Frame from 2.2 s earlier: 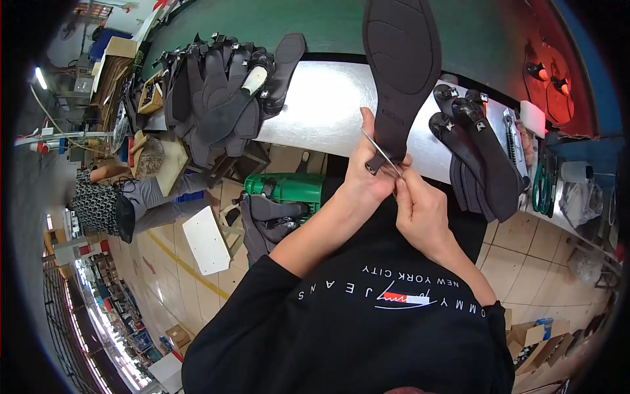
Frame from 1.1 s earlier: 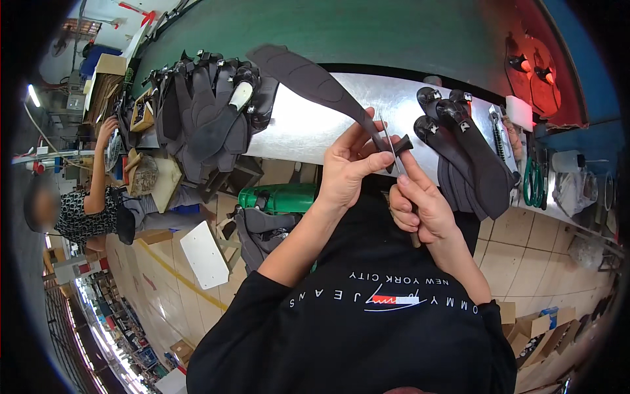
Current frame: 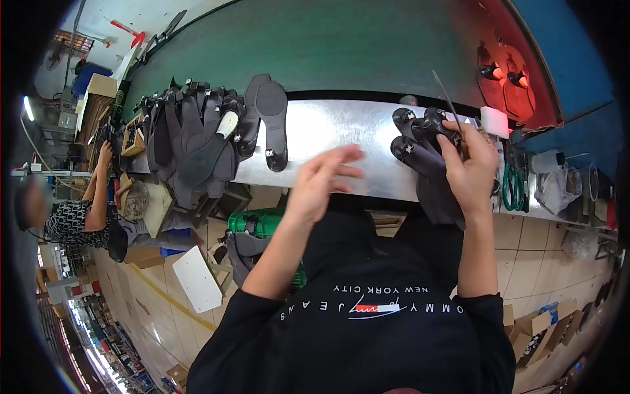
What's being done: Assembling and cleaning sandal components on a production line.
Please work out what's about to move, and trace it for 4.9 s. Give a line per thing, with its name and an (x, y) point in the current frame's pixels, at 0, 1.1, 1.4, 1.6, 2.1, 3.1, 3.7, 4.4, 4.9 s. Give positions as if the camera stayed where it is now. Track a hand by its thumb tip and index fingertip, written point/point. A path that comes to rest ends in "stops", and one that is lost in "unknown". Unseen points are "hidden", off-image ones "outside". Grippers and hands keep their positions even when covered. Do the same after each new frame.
thin metal file: (453, 110) (383, 177) (356, 196) (382, 186) (346, 209) (329, 235) (388, 174) (404, 177) (425, 128)
black heeled sandal sole: (445, 158) (400, 148) (403, 175) (399, 175) (407, 185) (335, 125) (337, 129) (355, 148) (297, 119)
black heeled sandal sole: (423, 163) (423, 163) (423, 163) (423, 163) (423, 163) (423, 163) (423, 163) (423, 163) (444, 172)
left hand: (334, 148)/(353, 148) (341, 155)/(360, 166) (309, 153)/(355, 173) (293, 158)/(351, 178) (284, 156)/(341, 178) (318, 140)/(345, 159) (366, 170)/(363, 136) (354, 182)/(368, 163) (286, 145)/(301, 136)
right hand: (436, 146)/(442, 132) (392, 200)/(378, 183) (371, 216)/(364, 187) (385, 203)/(368, 193) (366, 226)/(362, 221) (356, 239)/(357, 239) (393, 191)/(384, 162) (382, 201)/(379, 168) (407, 169)/(415, 139)

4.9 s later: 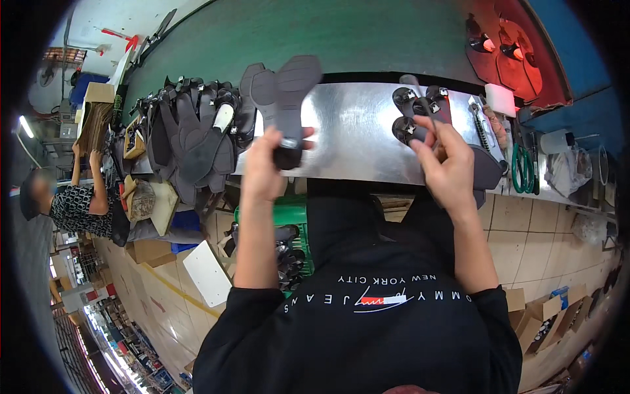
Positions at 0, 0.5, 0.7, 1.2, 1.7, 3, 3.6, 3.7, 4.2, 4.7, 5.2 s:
thin metal file: (425, 106) (349, 163) (411, 167) (376, 178) (396, 174) (364, 167) (368, 166) (384, 152) (450, 93) (416, 130) (378, 170)
black heeled sandal sole: (290, 106) (251, 123) stops
black heeled sandal sole: (448, 153) (426, 165) (410, 122) (397, 126) (408, 140) (323, 113) (360, 129) (361, 129) (237, 124) stops
black heeled sandal sole: (434, 124) (434, 124) (434, 124) (434, 124) (434, 124) (434, 124) (434, 124) (434, 124) (438, 144) (421, 145) (415, 118)
left hand: (280, 134)/(296, 124) (347, 150)/(371, 159) (347, 150)/(371, 148) (352, 138)/(373, 144) (348, 138)/(374, 146) (309, 125)/(352, 135) (358, 138)/(381, 142) (360, 139)/(380, 142) (228, 122)/(223, 115) (358, 142)/(379, 146) (353, 141)/(370, 146)
right hand: (409, 151)/(415, 119) (377, 182)/(375, 163) (420, 190)/(409, 161) (390, 199)/(393, 154) (397, 195)/(386, 169) (386, 188)/(383, 187) (369, 193)/(364, 164) (369, 188)/(360, 169) (432, 122)/(436, 99) (386, 190)/(383, 157) (392, 190)/(388, 158)

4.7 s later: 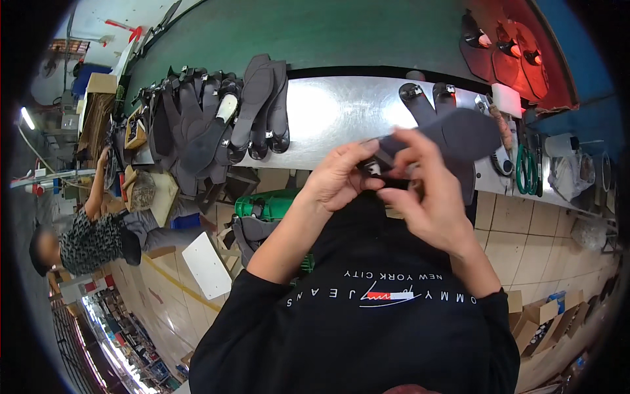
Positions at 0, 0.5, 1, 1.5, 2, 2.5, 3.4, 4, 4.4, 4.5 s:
thin metal file: (427, 128) (387, 165) (377, 175) (367, 178) (375, 162) (419, 126) (492, 64) (415, 179) (387, 182) (388, 180)
black heeled sandal sole: (433, 143) (428, 116) (421, 146) (402, 170) (401, 93) (398, 105) (269, 107) stops
black heeled sandal sole: (449, 106) (449, 106) (449, 106) (449, 106) (449, 106) (449, 106) (461, 139) (427, 126) (423, 129) (427, 136)
left hand: (369, 135)/(390, 141) (363, 135)/(380, 141) (329, 137)/(374, 149) (291, 153)/(361, 157) (340, 124)/(379, 133) (346, 122)/(379, 137) (237, 114)/(236, 105) (360, 151)/(383, 134) (373, 142)/(398, 165) (371, 141)/(396, 165)
right hand: (396, 185)/(396, 152) (400, 186)/(398, 154) (390, 194)/(384, 163) (389, 193)/(384, 185) (394, 183)/(398, 184) (374, 204)/(377, 191) (460, 82)/(464, 77) (425, 198)/(420, 163) (402, 203)/(406, 164) (402, 200)/(403, 166)

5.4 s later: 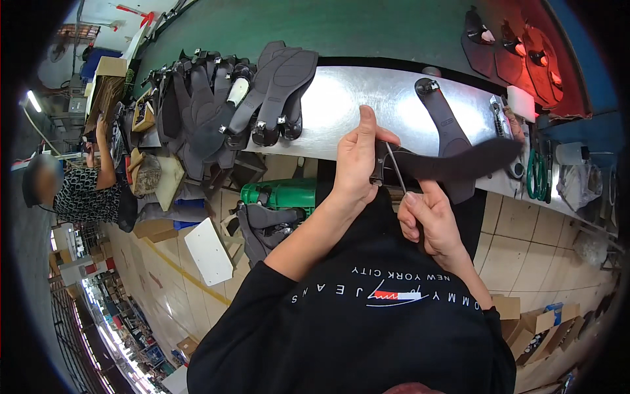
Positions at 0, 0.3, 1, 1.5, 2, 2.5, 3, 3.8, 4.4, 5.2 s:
thin metal file: (398, 172) (418, 174) (394, 157) (380, 169) (375, 179) (452, 101) (461, 98) (445, 116) (415, 149) (395, 159)
black heeled sandal sole: (448, 165) (431, 148) (347, 75) (361, 96) (358, 94) (258, 87) (263, 97) (259, 85) stops
black heeled sandal sole: (449, 133) (449, 133) (449, 133) (449, 133) (449, 133) (451, 133) (449, 131) (433, 142) (435, 121) (437, 118)
left hand: (363, 108)/(393, 142) (340, 110)/(384, 141) (336, 101)/(371, 123) (334, 100)/(373, 128) (327, 92)/(369, 116) (249, 89)/(246, 88) (243, 118)/(246, 106) (292, 110)/(286, 85) (392, 137)/(409, 134) (384, 125)/(402, 137)
right hand: (407, 193)/(400, 168) (426, 187)/(408, 191) (413, 178)/(412, 176) (400, 188)/(399, 186) (389, 202)/(389, 201) (440, 135)/(460, 117) (447, 132)/(462, 114) (448, 139)/(449, 128) (404, 166)/(405, 138) (412, 179)/(414, 145)

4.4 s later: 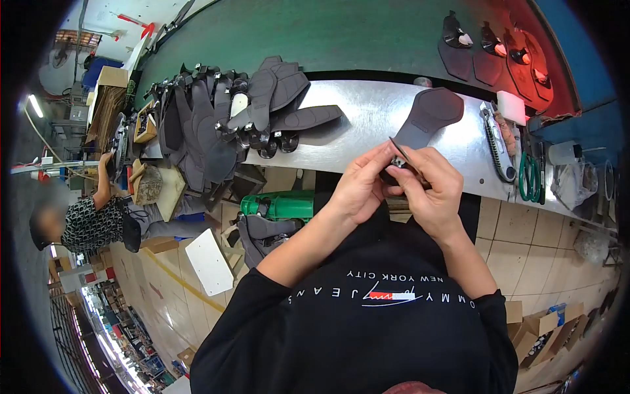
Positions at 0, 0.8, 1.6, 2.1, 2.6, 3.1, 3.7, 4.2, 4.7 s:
thin metal file: (405, 158) (388, 168) (401, 176) (358, 205) (349, 197) (332, 107) (311, 110) (323, 114) (357, 120)
black heeled sandal sole: (418, 131) (424, 128) (424, 156) (429, 161) (378, 97) (250, 79) (251, 101) hidden hidden
stack of black heeled soles: hidden hidden hidden hidden hidden (277, 115) (277, 114) (285, 106) (308, 113)
left hand: (383, 148)/(399, 144) (376, 136)/(393, 147) (319, 129)/(368, 156) (312, 121)/(363, 150) (329, 118)/(357, 120) (221, 83)/(235, 93) (268, 117)/(254, 126) (282, 99)/(282, 103) (307, 117)/(320, 111)
right hand: (395, 174)/(394, 148) (404, 186)/(405, 155) (406, 191)/(395, 193) (380, 217)/(376, 215) (368, 208)/(369, 207) (309, 104)/(312, 119) (280, 92)/(298, 106) (297, 97)/(314, 102) (318, 118)/(326, 109)

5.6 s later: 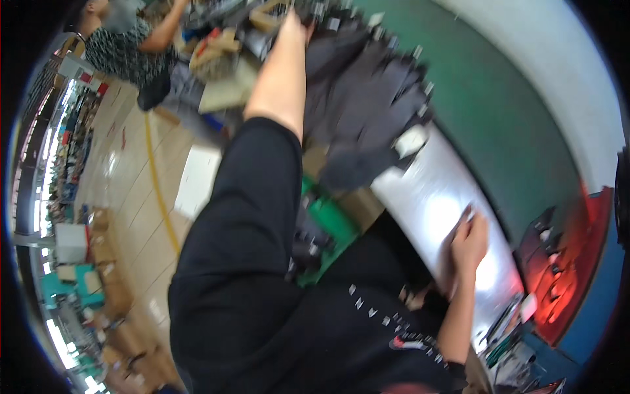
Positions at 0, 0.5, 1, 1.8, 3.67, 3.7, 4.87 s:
thin metal file: (477, 220) (477, 207) (478, 201) (477, 204) (474, 207) (474, 207) (484, 275)
bunch of black heeled soles: (299, 216) (299, 216) (294, 211) (296, 222) (286, 214) (286, 213) (385, 214)
left hand: (287, 7)/(297, 9) (258, 168)/(255, 174) (284, 220)/(273, 202) (291, 218)/(297, 210) (269, 227)/(277, 195) (270, 226)/(276, 195) (331, 228)/(337, 202)
right hand: (467, 221)/(474, 209) (471, 221)/(478, 207) (471, 218)/(478, 204) (471, 219)/(478, 205) (471, 219)/(478, 205) (471, 219)/(477, 205) (488, 261)/(476, 247)

